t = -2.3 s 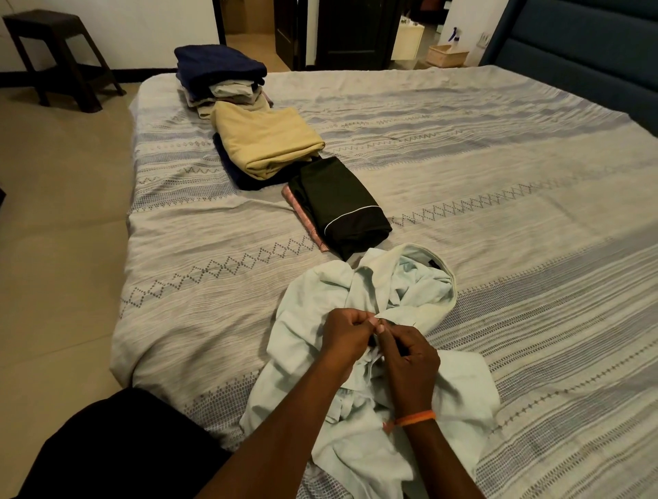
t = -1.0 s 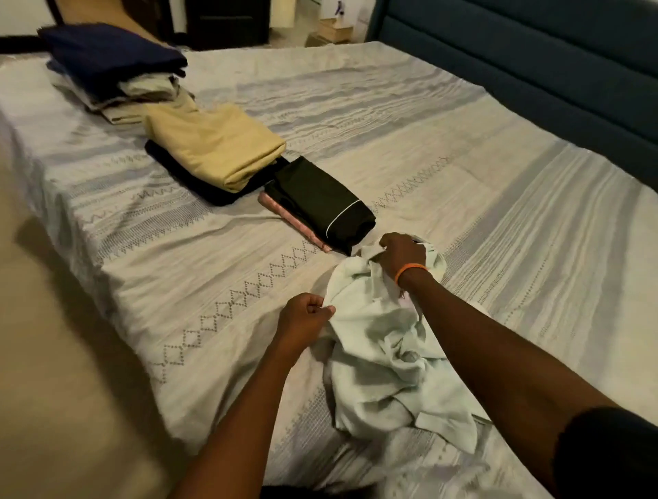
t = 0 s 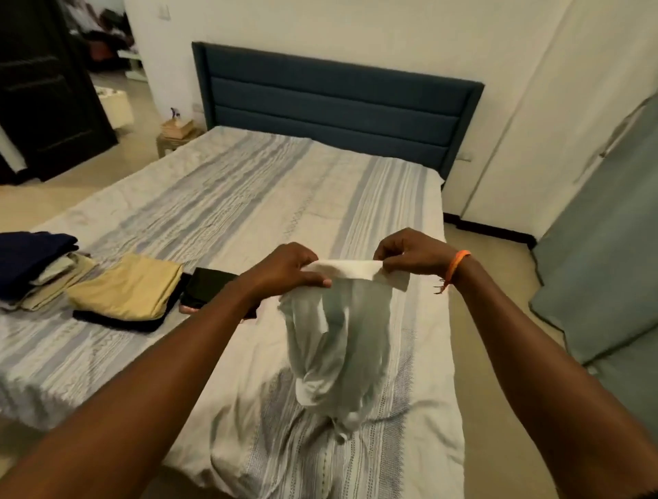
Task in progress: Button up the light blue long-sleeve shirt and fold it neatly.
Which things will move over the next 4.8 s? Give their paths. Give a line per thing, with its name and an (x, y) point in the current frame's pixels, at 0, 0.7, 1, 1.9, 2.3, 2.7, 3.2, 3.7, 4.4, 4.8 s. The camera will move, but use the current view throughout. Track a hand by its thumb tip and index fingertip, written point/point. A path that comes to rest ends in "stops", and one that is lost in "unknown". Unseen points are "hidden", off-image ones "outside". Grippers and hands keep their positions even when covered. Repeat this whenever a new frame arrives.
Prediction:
light blue long-sleeve shirt: (339, 340) (335, 306) (318, 304) (318, 320) (338, 311) (344, 318) (347, 291) (346, 305) (345, 303) (340, 304)
left hand: (333, 285)/(307, 286) (324, 201)/(317, 176) (324, 148)/(312, 122) (307, 203)/(308, 212) (338, 252)/(323, 251) (315, 279)/(313, 273) (338, 269)/(317, 248) (302, 340)/(290, 335) (267, 331)/(266, 327) (280, 353)/(289, 343)
right hand: (381, 267)/(372, 267) (391, 206)/(423, 193) (425, 161)/(479, 145) (425, 219)/(424, 208) (421, 251)/(422, 257) (405, 277)/(411, 280) (372, 269)/(393, 262) (371, 332)/(386, 341) (372, 371)/(375, 373) (378, 360)/(377, 370)

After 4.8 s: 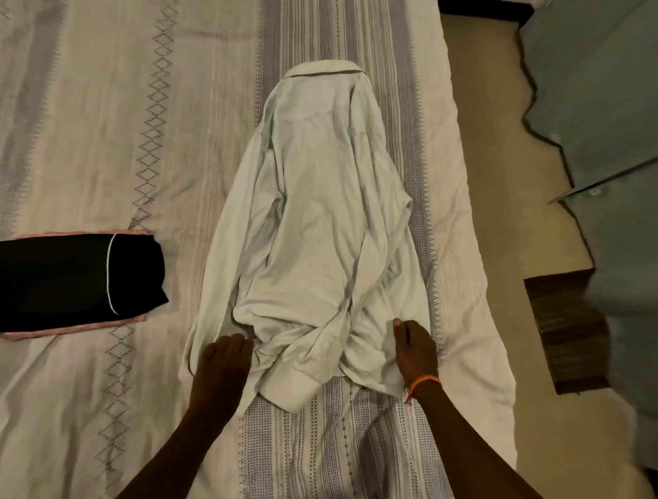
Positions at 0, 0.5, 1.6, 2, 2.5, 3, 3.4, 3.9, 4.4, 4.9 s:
light blue long-sleeve shirt: (311, 242) (313, 237) (330, 236) (325, 237) (322, 285) (325, 287) (330, 286) (337, 313) (340, 335) (343, 327)
left hand: (235, 366)/(244, 344) (267, 399)/(252, 373) (261, 355)/(257, 373) (245, 362)/(244, 370) (205, 423)/(199, 419) (229, 419)/(210, 419) (221, 422)/(206, 417) (209, 455)/(199, 462) (240, 474)/(246, 439) (296, 390)/(304, 381)
right hand: (396, 322)/(397, 340) (339, 303)/(357, 315) (406, 337)/(425, 331) (416, 334)/(422, 336) (469, 413)/(474, 406) (425, 424)/(440, 420) (460, 399)/(460, 402) (490, 441)/(489, 443) (471, 454)/(470, 439) (445, 367)/(444, 369)

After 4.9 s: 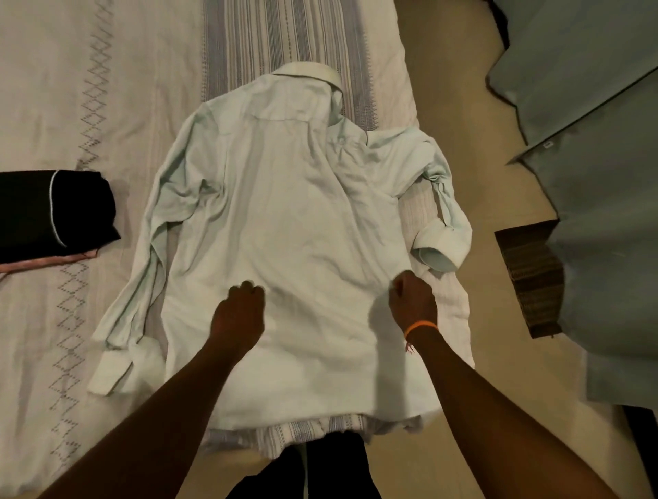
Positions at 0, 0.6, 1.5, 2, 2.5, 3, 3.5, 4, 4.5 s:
light blue long-sleeve shirt: (293, 247) (318, 221) (318, 194) (315, 194) (324, 204) (307, 178) (295, 197) (294, 216) (290, 236)
left hand: (251, 311)/(258, 301) (332, 201)/(306, 129) (340, 99)/(345, 91) (382, 129)/(368, 106) (393, 147)/(377, 112) (370, 136)/(367, 162) (349, 160)/(344, 165) (334, 237)/(326, 232) (350, 314)/(347, 317)
right hand: (396, 279)/(395, 281) (364, 146)/(373, 138) (378, 115)/(382, 112) (390, 109)/(412, 116) (448, 157)/(458, 158) (372, 194)/(371, 183) (455, 203)/(457, 192) (328, 294)/(338, 274) (376, 346)/(371, 320)

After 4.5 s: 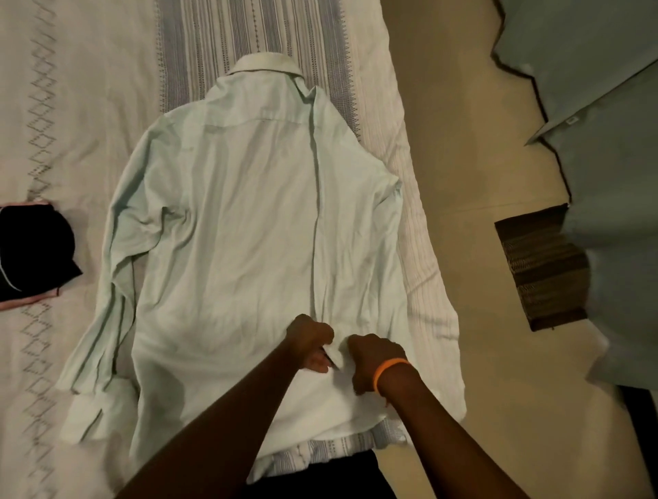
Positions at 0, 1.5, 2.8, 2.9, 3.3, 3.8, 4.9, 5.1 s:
light blue long-sleeve shirt: (262, 262) (268, 246) (265, 244) (262, 243) (264, 251) (267, 248) (77, 298) (94, 301)
left hand: (329, 344)/(326, 346) (293, 344)/(282, 338) (288, 361)/(276, 337) (276, 336)/(269, 346) (246, 352)/(238, 356) (243, 385)/(254, 365) outside outside
right hand: (355, 381)/(352, 349) (299, 371)/(310, 371) (348, 157)/(338, 120) (339, 190)/(345, 157) (341, 237)/(356, 208) (307, 339)/(301, 320) outside outside

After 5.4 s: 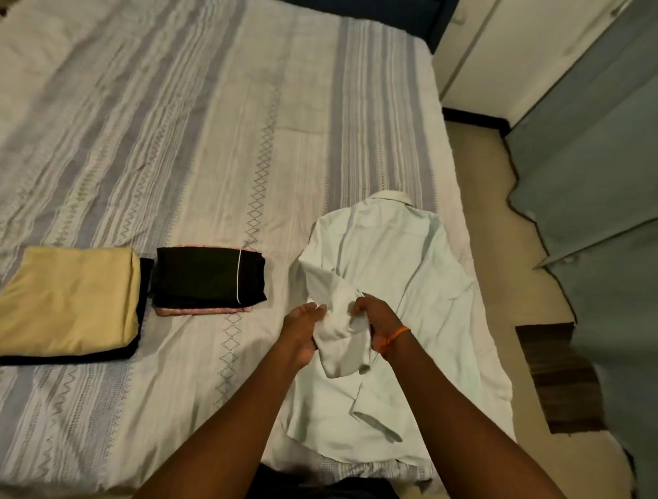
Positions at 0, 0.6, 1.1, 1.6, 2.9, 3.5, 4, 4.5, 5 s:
light blue long-sleeve shirt: (391, 319) (388, 305) (384, 286) (384, 292) (387, 314) (392, 314) (389, 314) stops
left hand: (329, 310)/(327, 308) (327, 314)/(305, 305) (328, 273)/(307, 264) (320, 287)/(308, 284) (305, 281)/(316, 273) (362, 318)/(352, 322) (438, 419)/(434, 414) (412, 402)/(406, 402) (411, 399)/(388, 404)
right hand: (352, 316)/(343, 305) (379, 274)/(365, 255) (396, 242)/(383, 229) (426, 302)/(414, 299) (427, 372)/(434, 381) (434, 384)/(438, 389) (454, 409)/(445, 389) (452, 415)/(447, 404) (424, 393)/(426, 394)

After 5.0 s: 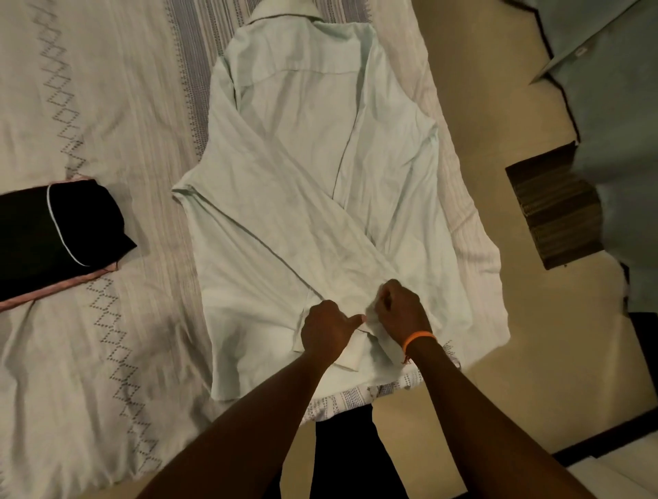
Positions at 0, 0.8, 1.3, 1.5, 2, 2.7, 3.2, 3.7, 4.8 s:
light blue long-sleeve shirt: (314, 206) (302, 203) (286, 187) (289, 191) (305, 208) (305, 228) (272, 235) (299, 237) (319, 219)
left hand: (365, 315)/(337, 328) (197, 190)/(191, 193) (183, 186)/(180, 192) (176, 187)/(177, 193) (215, 296)/(198, 312) (217, 327)/(218, 348) (159, 335)/(147, 356) (246, 359)/(231, 354) (292, 267)/(246, 248)
right hand: (382, 302)/(383, 304) (204, 82)/(226, 90) (205, 84)/(208, 73) (224, 90)/(219, 81) (255, 252)/(244, 236) (186, 175)/(157, 173) (153, 162)/(145, 172) (278, 156)/(260, 152) (227, 82)/(256, 103)

